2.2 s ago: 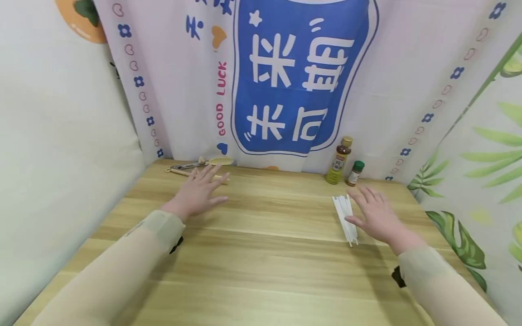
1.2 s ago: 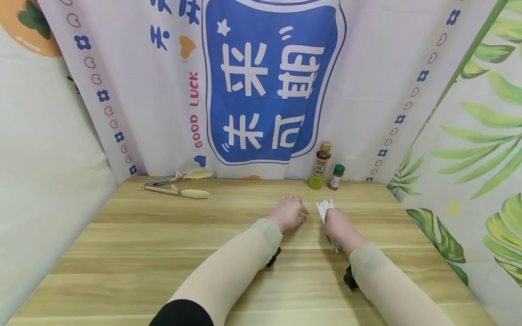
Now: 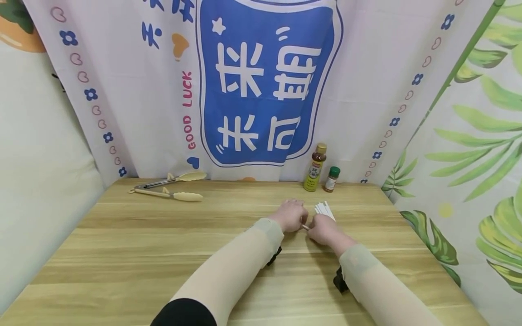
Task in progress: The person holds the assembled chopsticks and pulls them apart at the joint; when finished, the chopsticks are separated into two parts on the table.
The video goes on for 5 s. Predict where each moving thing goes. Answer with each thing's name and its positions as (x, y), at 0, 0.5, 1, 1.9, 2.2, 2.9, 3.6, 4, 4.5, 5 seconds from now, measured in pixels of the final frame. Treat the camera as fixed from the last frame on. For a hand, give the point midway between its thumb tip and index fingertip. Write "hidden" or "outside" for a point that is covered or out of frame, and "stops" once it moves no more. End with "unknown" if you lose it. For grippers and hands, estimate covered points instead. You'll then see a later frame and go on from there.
white chopstick handle half: (303, 225) (279, 225) (245, 224) (231, 227) (233, 231) stops
white chopstick tip half: hidden (288, 232) (249, 240) (269, 237) (264, 241) stops
white chopstick handle half: hidden hidden hidden hidden hidden hidden hidden (316, 219) (299, 216) (263, 227)
white chopstick tip half: hidden hidden hidden hidden hidden hidden hidden (340, 247) (325, 236) (286, 230)
left hand: (295, 225) (271, 224) (240, 223) (226, 227) (229, 230) (228, 230) (227, 229) (228, 230) (228, 230) (229, 224)
right hand: (304, 232) (285, 224) (270, 222) (278, 227) (272, 233) (290, 219) (320, 228) (319, 229) (302, 226) (274, 229)

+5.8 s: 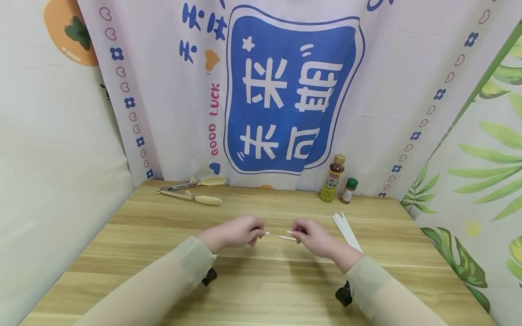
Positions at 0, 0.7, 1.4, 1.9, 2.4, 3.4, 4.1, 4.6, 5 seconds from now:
white chopstick handle half: (263, 233) (255, 242) stops
white chopstick tip half: (293, 233) (288, 246) (286, 243) (292, 246) stops
white chopstick handle half: hidden hidden hidden hidden hidden (320, 220) (270, 233) (271, 241) (269, 244)
white chopstick tip half: hidden hidden hidden hidden hidden (342, 252) (293, 240) (283, 243) (281, 245)
left hand: (255, 236) (246, 243) (249, 242) (248, 240) (247, 240) (247, 240) (249, 234) (263, 243) (257, 245)
right hand: (283, 236) (279, 246) (276, 245) (308, 222) (338, 235) (320, 234) (282, 239) (276, 243) (274, 248)

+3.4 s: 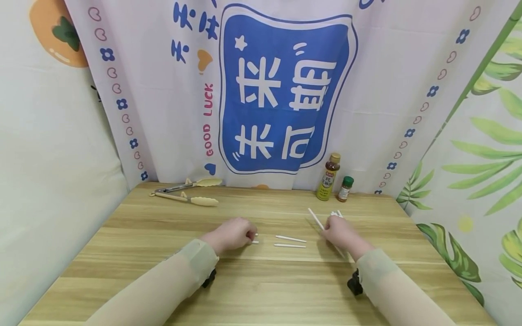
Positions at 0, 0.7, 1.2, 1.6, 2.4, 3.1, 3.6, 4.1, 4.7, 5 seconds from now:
white chopstick handle half: (316, 219) (267, 234) (268, 242) (265, 244) (222, 228) (250, 251) stops
white chopstick tip half: (338, 250) (289, 241) (278, 245) (276, 247) (279, 253) (281, 257) stops
left hand: (244, 240) (246, 235) (259, 243) (254, 245) (216, 234) (241, 250) stops
right hand: (316, 233) (278, 239) (272, 243) (271, 248) unknown

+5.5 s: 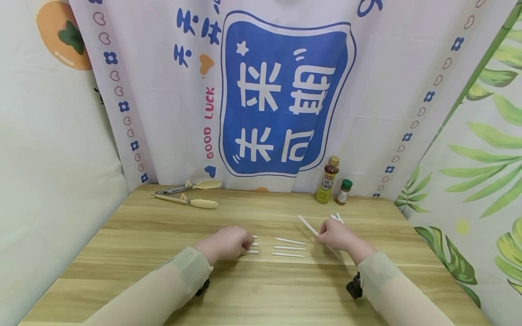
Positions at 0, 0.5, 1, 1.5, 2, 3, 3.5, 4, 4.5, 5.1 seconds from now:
white chopstick handle half: (308, 225) (273, 231) (258, 248) (264, 252) (224, 243) (254, 258) (249, 259) stops
white chopstick tip half: (334, 250) (301, 245) (285, 251) (275, 253) (277, 256) (279, 260) (289, 262) stops
white chopstick handle half: hidden hidden hidden hidden hidden hidden hidden hidden (337, 225) (324, 229)
left hand: (238, 250) (238, 250) (249, 238) (260, 254) (221, 246) (246, 260) stops
right hand: (313, 237) (284, 239) (271, 253) (267, 254) unknown

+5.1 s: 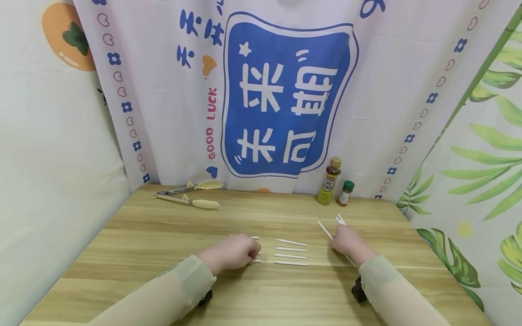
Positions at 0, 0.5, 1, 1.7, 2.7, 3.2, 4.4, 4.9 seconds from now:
white chopstick handle half: (325, 230) (310, 222) (272, 231) (270, 238) (214, 206) (250, 227) (252, 231) (252, 231)
white chopstick tip half: (350, 260) (334, 248) (294, 242) (282, 239) (286, 232) (288, 229) (290, 234) (290, 234)
left hand: (246, 260) (245, 260) (259, 229) (260, 241) (209, 211) (240, 227) stops
right hand: (328, 243) (312, 235) (279, 239) (275, 244) unknown

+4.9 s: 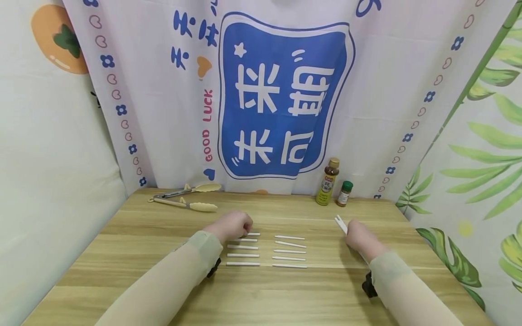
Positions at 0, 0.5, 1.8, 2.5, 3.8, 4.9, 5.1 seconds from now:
white chopstick handle half: (341, 225) hidden (269, 231) (271, 230) (214, 202) (252, 229) (251, 229)
white chopstick tip half: (363, 257) hidden (280, 233) (282, 231) (337, 206) (283, 231) (289, 232)
left hand: (238, 232) (238, 232) (265, 230) (263, 232) (211, 208) (241, 228) (241, 228)

